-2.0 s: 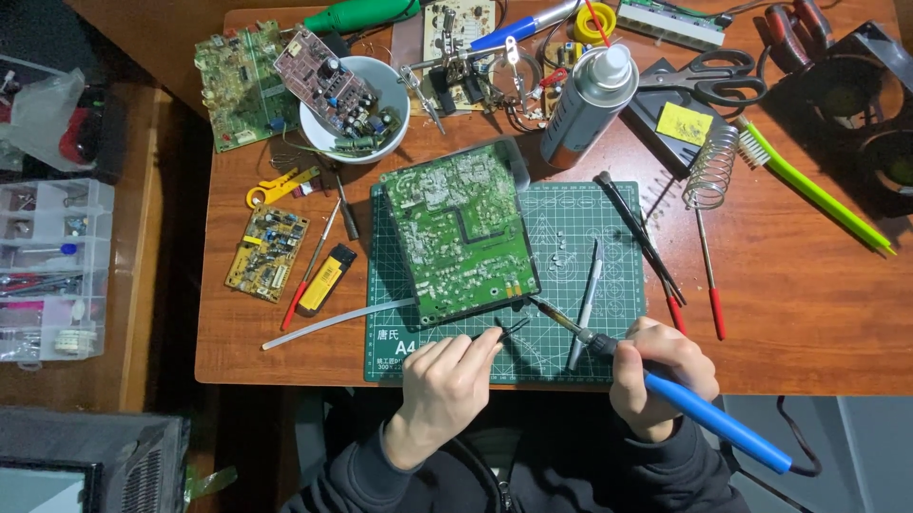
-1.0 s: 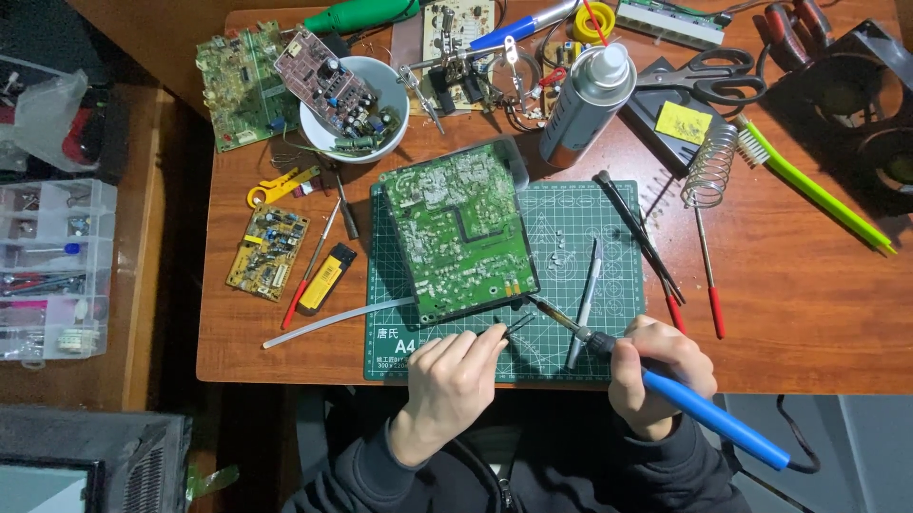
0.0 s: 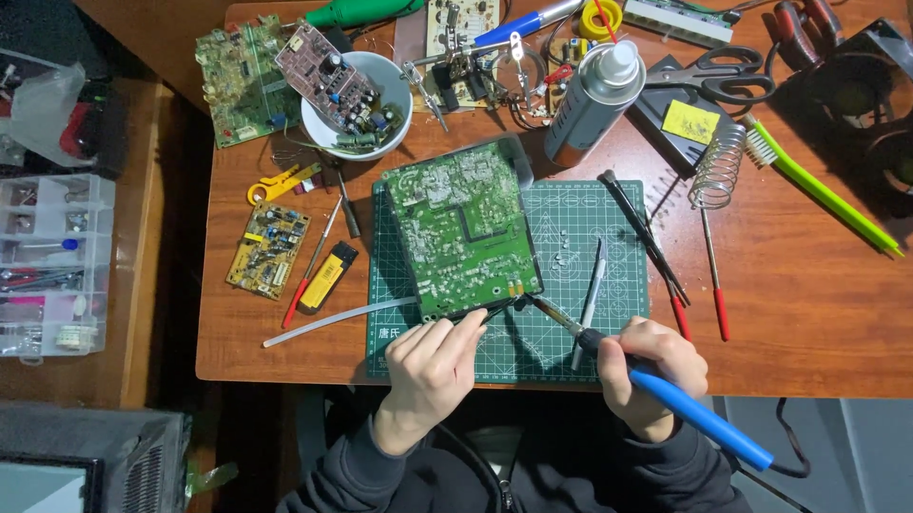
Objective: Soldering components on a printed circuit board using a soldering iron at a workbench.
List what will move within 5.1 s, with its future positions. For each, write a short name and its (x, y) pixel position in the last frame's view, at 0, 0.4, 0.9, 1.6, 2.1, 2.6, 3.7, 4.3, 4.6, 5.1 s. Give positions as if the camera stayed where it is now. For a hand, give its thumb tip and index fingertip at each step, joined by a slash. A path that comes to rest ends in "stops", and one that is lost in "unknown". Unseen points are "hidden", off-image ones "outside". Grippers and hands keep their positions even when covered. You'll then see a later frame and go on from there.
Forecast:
black curved tweezers: (484, 315) (484, 315) (485, 314) (484, 313) (482, 311) (482, 311) (486, 315) (475, 313) (440, 305) (436, 299)
left hand: (483, 322)/(483, 314) (483, 323)/(483, 315) (481, 323)/(484, 313) (481, 324)/(480, 310) (481, 322)/(479, 310) (480, 321)/(478, 309) (481, 324)/(482, 310) (469, 324)/(470, 309) (442, 310)/(437, 305) (430, 310)/(427, 312)

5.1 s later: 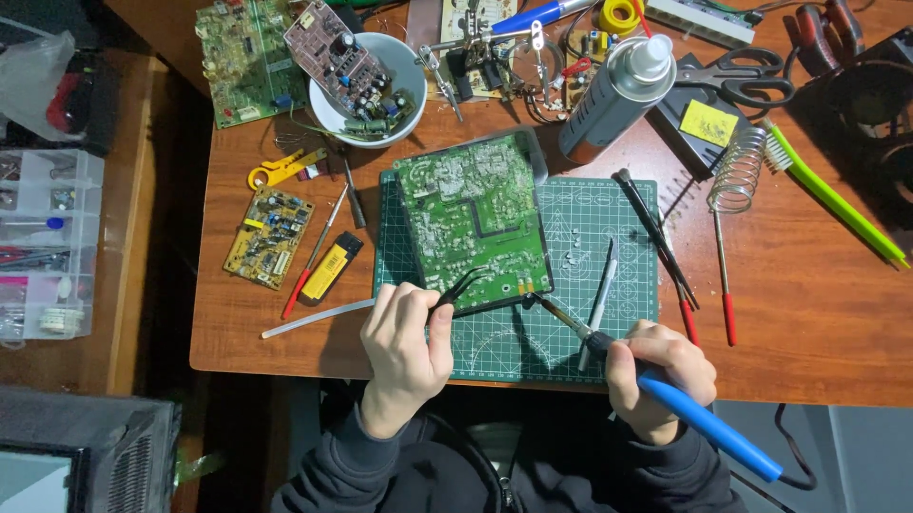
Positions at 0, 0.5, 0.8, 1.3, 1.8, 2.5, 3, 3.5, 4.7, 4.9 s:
black curved tweezers: (448, 296) (444, 300) (445, 302) (445, 304) (445, 304) (443, 301) (440, 301) (429, 295) (437, 299) (438, 299)
left hand: (443, 307)/(438, 309) (473, 298)/(434, 314) (474, 302)/(437, 312) (474, 304)/(436, 312) (475, 304)/(438, 310) (477, 305)/(434, 314) (478, 306)/(429, 317) (471, 297)/(420, 314) (484, 310)/(427, 312) (485, 311)/(428, 311)

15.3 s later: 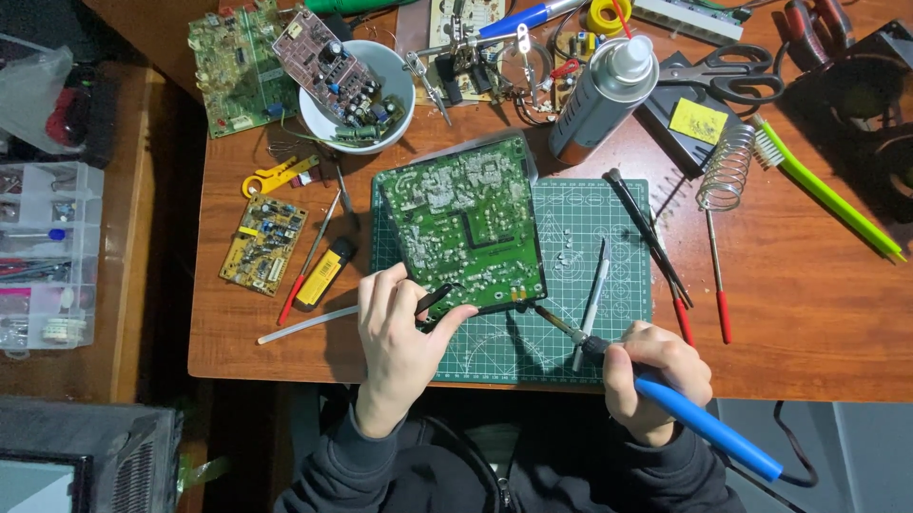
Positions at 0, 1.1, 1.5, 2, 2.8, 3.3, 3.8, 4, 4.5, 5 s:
black curved tweezers: (429, 299) (433, 297) (432, 298) (430, 298) (430, 298) (428, 298) (432, 310) (435, 314) (436, 317) (442, 329)

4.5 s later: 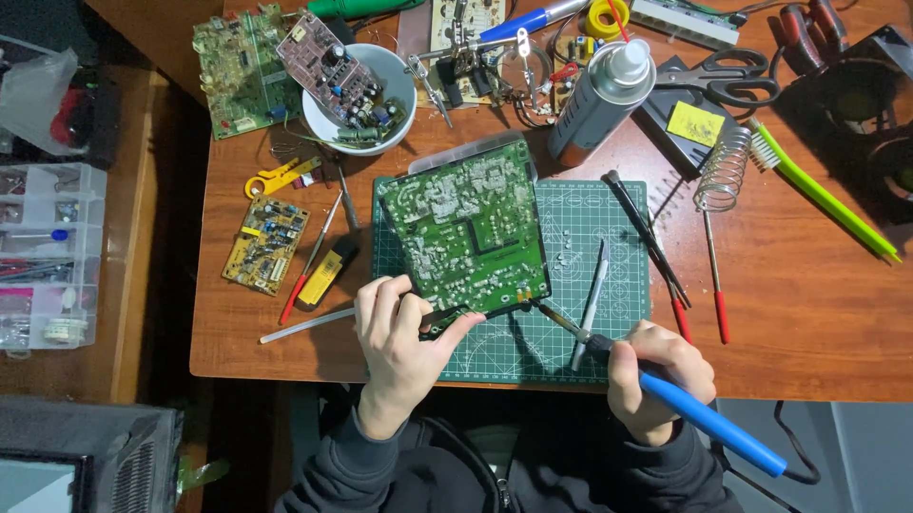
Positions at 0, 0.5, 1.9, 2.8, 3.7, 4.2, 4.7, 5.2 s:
black curved tweezers: (437, 316) (443, 328) (437, 322) (444, 346) (444, 347) (443, 342) (441, 335) (434, 321)
left hand: (482, 315)/(421, 322) (482, 320)/(422, 331) (479, 319)/(421, 332) (483, 329)/(427, 340) (479, 326)/(427, 340) (478, 325)/(425, 337) (473, 320)/(422, 334) (470, 316)/(416, 332)
right hand: (620, 340)/(623, 355) (620, 342)/(625, 355) (629, 341)/(635, 354) (609, 346)/(620, 373) (629, 338)/(637, 369) (620, 337)/(627, 357) stops

